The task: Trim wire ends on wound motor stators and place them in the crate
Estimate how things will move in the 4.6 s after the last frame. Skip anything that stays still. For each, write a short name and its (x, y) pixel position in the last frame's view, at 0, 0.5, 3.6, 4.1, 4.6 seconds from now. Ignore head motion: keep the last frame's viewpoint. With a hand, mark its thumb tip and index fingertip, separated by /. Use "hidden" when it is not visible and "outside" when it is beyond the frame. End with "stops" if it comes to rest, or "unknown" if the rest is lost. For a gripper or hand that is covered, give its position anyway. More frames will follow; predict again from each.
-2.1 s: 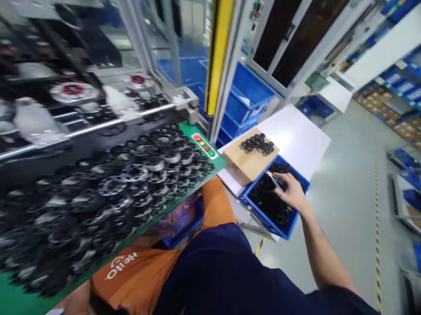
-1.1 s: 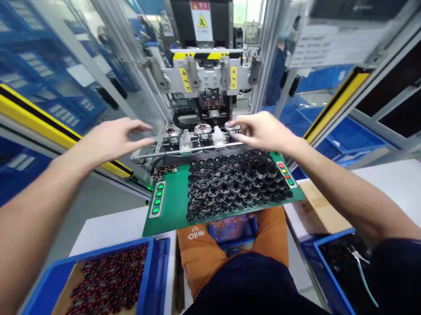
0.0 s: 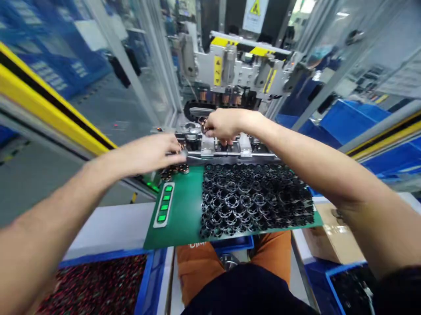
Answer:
copper-wound stator: (206, 125) (187, 189) hidden hidden hidden
left hand: (184, 157)/(178, 161) (183, 192)/(182, 190) unknown
right hand: (208, 137)/(213, 140) (187, 194)/(183, 193) unknown

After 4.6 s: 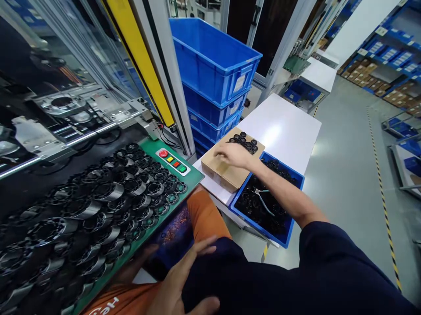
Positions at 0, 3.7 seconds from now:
right hand: (218, 159)/(213, 160) outside

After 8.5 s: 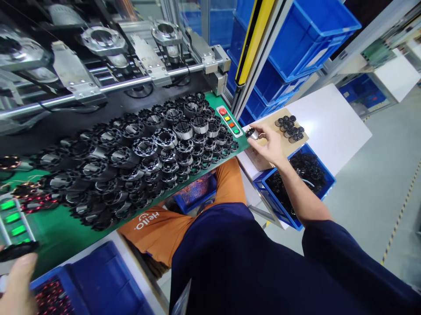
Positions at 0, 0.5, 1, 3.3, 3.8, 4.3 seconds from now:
black unwound stator core: (253, 134) (250, 139) (193, 18) hidden (295, 123) (263, 114)
right hand: (247, 139)/(250, 127) (243, 144)/(247, 135) (187, 37)/(182, 13) (306, 132)/(297, 120) (296, 129)/(289, 120) (263, 123)/(258, 109)

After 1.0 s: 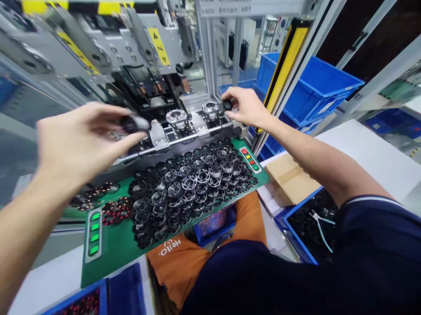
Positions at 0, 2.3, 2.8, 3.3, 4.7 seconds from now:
black unwound stator core: hidden hidden hidden (185, 119) (79, 143)
black unwound stator core: (228, 104) hidden (314, 158) (279, 153) (208, 110)
right hand: (223, 114)/(221, 102) (328, 168)/(316, 156) (317, 164)/(308, 155) (280, 161)/(275, 149) (213, 119)/(207, 102)

